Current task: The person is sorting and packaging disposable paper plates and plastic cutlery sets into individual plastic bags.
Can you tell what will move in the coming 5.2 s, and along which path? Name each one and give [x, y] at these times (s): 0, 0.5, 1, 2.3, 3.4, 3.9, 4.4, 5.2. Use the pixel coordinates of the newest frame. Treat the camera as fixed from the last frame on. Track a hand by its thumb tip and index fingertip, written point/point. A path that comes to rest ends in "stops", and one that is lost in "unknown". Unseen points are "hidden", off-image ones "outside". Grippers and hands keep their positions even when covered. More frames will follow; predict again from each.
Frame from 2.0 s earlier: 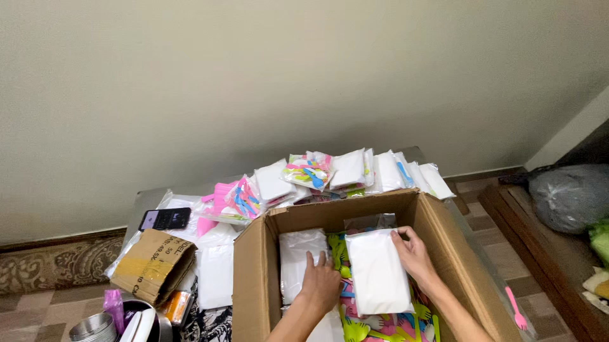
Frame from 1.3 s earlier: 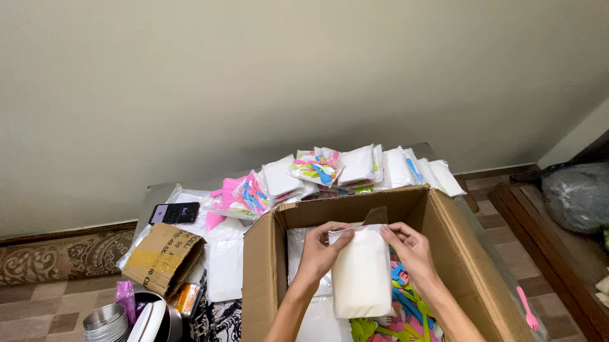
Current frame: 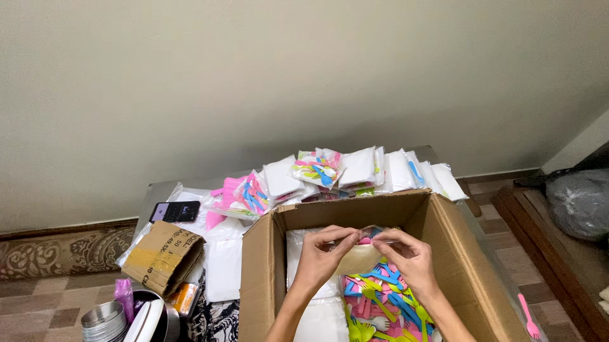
clear packet of paper plates and colorful cutlery: [360, 256] [367, 281] [382, 331] outside outside stops
left hand: [358, 236]/[363, 233] [367, 244]/[368, 238] [375, 295]/[378, 292] [360, 319]/[370, 308] [352, 303]/[358, 297] [353, 307]/[357, 291] [349, 308]/[356, 298] [362, 316]/[357, 283]
right hand: [375, 245]/[374, 240] [380, 239]/[378, 235] [388, 292]/[388, 295] [414, 314]/[408, 306] [407, 294]/[400, 292] [406, 292]/[399, 289] [403, 314]/[397, 287] [406, 304]/[399, 289]

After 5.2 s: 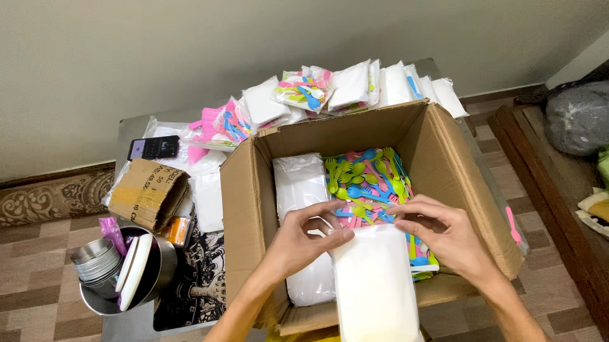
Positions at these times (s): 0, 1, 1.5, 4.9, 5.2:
clear packet of paper plates and colorful cutlery: [375, 283] [373, 284] [375, 286] [372, 279] [357, 291]
left hand: [349, 237]/[345, 206] [342, 232]/[350, 227] [344, 231]/[350, 223] [362, 245]/[362, 239] [347, 239]/[350, 235]
right hand: [396, 223]/[388, 209] [384, 237]/[380, 222] [386, 226]/[381, 217] unknown

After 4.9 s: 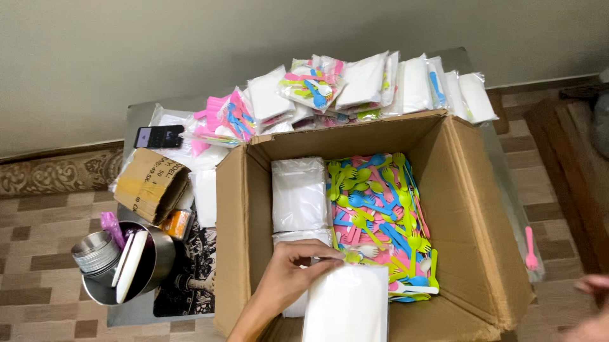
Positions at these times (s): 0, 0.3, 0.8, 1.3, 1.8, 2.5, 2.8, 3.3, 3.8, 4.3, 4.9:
clear packet of paper plates and colorful cutlery: [348, 304] [335, 312] [344, 315] [343, 319] [339, 320] [341, 318] [340, 319] [342, 320] [349, 321] [350, 320] [368, 230]
left hand: [342, 263]/[345, 257] [321, 256]/[327, 251] [323, 253]/[329, 243] [311, 255]/[317, 256] [281, 282]/[301, 264] [273, 291]/[292, 273] [271, 292]/[293, 273] [274, 297]/[293, 275] [281, 265]/[288, 243] [326, 273]/[339, 274] [325, 235]/[345, 204]

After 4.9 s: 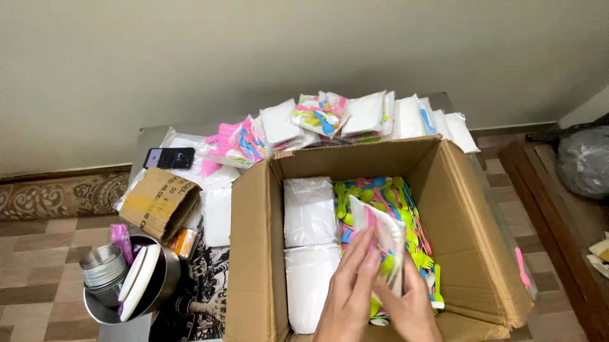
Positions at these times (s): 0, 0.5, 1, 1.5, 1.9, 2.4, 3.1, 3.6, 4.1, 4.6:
clear packet of paper plates and colorful cutlery: [383, 247] [379, 265] [354, 255] [188, 204] [212, 221] [218, 234] [230, 259] stops
empty clear plastic bag: [309, 211] [309, 211] [309, 211] [309, 211] [309, 211] [309, 211] [309, 211] [310, 210] [348, 204] [375, 241]
left hand: [372, 251]/[372, 224] [374, 282]/[371, 261] [350, 271]/[345, 250] [202, 232]/[183, 219] [217, 236]/[205, 226] [232, 251]/[223, 239] [312, 208]/[321, 196] [321, 237]/[320, 222] [320, 241]/[320, 226] [336, 293]/[356, 280]
right hand: [369, 275]/[383, 238] [394, 249]/[386, 232] [379, 270]/[374, 251] [362, 279]/[355, 275] [355, 310]/[354, 311] [359, 304]/[357, 300] [331, 223]/[336, 220] [322, 223]/[333, 208] [365, 211]/[374, 204] [351, 205]/[350, 201]

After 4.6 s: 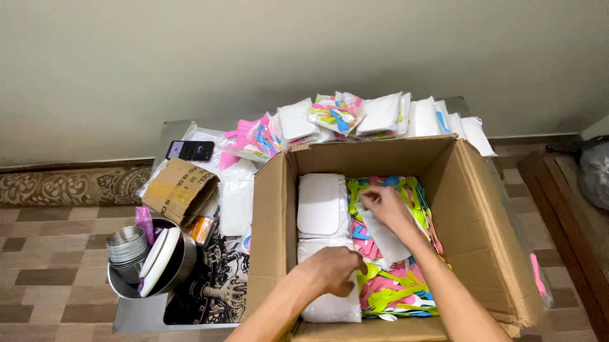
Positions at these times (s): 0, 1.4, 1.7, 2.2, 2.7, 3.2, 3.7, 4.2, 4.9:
stack of white paper plates: [321, 204] [378, 188] [363, 190] [362, 200] [365, 197] stops
left hand: [344, 282]/[364, 272] [391, 177]/[369, 157] [387, 173]/[350, 157] [388, 182]/[357, 165] [385, 179]/[353, 164] [388, 178]/[351, 164] [375, 178]/[348, 162] [374, 177]/[350, 162] [372, 173]/[350, 160]
right hand: [362, 200]/[361, 197] [380, 211]/[372, 209] [380, 200]/[378, 184] [374, 204]/[370, 180] [382, 201]/[379, 179] [374, 206]/[376, 183] [378, 201]/[375, 183] [371, 206]/[372, 179] [373, 212]/[374, 175]

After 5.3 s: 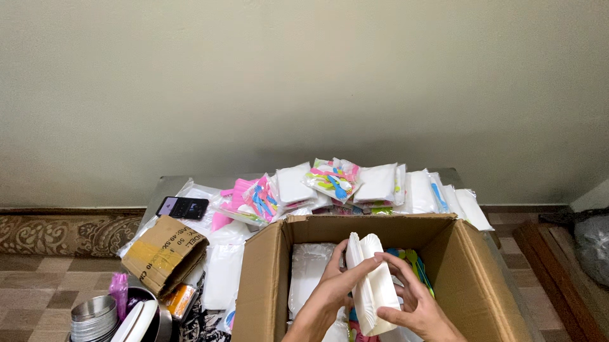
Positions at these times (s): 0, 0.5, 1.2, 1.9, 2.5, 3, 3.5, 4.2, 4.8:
left hand: [377, 254]/[352, 237] [376, 252]/[352, 237] [372, 247]/[345, 235] [369, 247]/[340, 231] [371, 251]/[341, 233] stops
right hand: [378, 305]/[378, 254] [377, 306]/[378, 251] [378, 297]/[378, 249] [375, 289]/[376, 255] [376, 302]/[376, 253] [374, 305]/[377, 253] [377, 304]/[378, 252] [373, 300]/[375, 252] [384, 292]/[382, 253]

